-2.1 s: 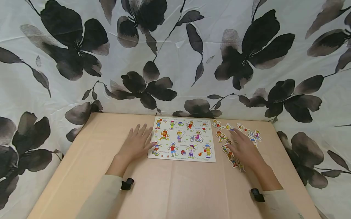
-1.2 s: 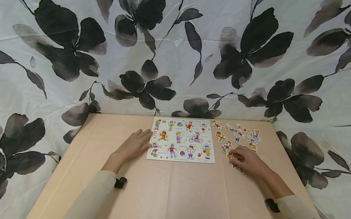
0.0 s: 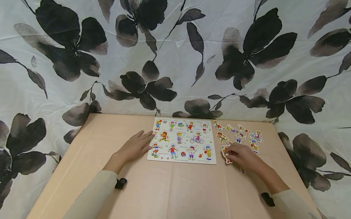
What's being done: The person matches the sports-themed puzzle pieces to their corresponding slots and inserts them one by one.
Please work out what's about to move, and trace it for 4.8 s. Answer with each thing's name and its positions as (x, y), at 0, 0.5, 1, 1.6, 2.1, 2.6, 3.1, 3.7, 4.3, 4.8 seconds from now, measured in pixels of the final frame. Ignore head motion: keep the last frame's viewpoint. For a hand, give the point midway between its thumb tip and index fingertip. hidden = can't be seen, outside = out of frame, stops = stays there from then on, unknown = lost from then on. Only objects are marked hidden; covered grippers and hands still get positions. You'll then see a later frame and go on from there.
basketball player puzzle piece: (227, 156) (209, 144) (192, 136) (169, 128) (159, 126) stops
right hand: (225, 157) (208, 144) (190, 135) (166, 127) (157, 125) (156, 125) (157, 124) (167, 123) (184, 127) (203, 131)

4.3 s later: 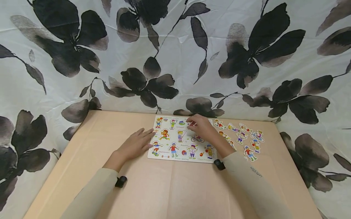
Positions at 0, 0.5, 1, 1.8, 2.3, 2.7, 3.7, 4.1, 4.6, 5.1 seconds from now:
child in green puzzle piece: (243, 165) (243, 165) (243, 165) (243, 165) (243, 165) (243, 165) (244, 164) (240, 161) (220, 144) (196, 130)
right hand: (186, 125) (205, 130) (222, 136) (224, 136) (226, 133) (238, 136) (242, 166) (239, 162) (218, 144) (194, 129)

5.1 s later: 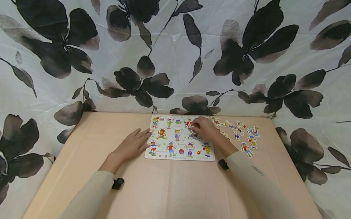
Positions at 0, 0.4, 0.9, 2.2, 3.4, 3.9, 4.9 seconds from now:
child in green puzzle piece: (193, 129) (177, 124) (170, 123) stops
right hand: (191, 128) (174, 123) (168, 124) (189, 128) (232, 127) (235, 127) (215, 123)

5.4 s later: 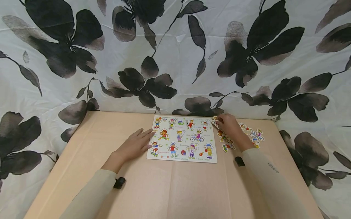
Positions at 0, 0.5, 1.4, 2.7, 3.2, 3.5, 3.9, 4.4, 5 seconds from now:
red-shirted soccer player puzzle piece: (216, 123) (202, 124) (191, 125) stops
right hand: (216, 121) (202, 122) (190, 124) (189, 123) (197, 118) (209, 120) (230, 122) (243, 126) (245, 128)

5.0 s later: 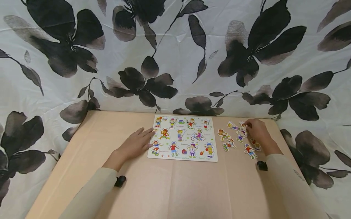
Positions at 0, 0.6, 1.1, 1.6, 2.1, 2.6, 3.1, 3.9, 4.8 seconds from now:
table tennis player puzzle piece: (245, 125) (238, 124) (223, 125) (209, 125) (206, 125) stops
right hand: (246, 126) (239, 125) (222, 125) (208, 124) (205, 125) (204, 125) (207, 124) (221, 132) (223, 134)

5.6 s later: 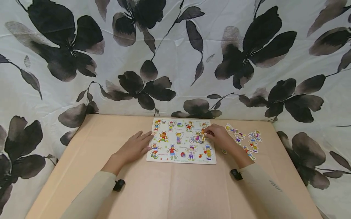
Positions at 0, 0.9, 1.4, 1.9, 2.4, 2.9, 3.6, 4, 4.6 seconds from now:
orange runner puzzle piece: (204, 135) (171, 136) (164, 136) stops
right hand: (204, 135) (170, 136) (162, 137) (161, 138) (169, 133) (184, 132) (219, 130) (231, 129) (230, 129)

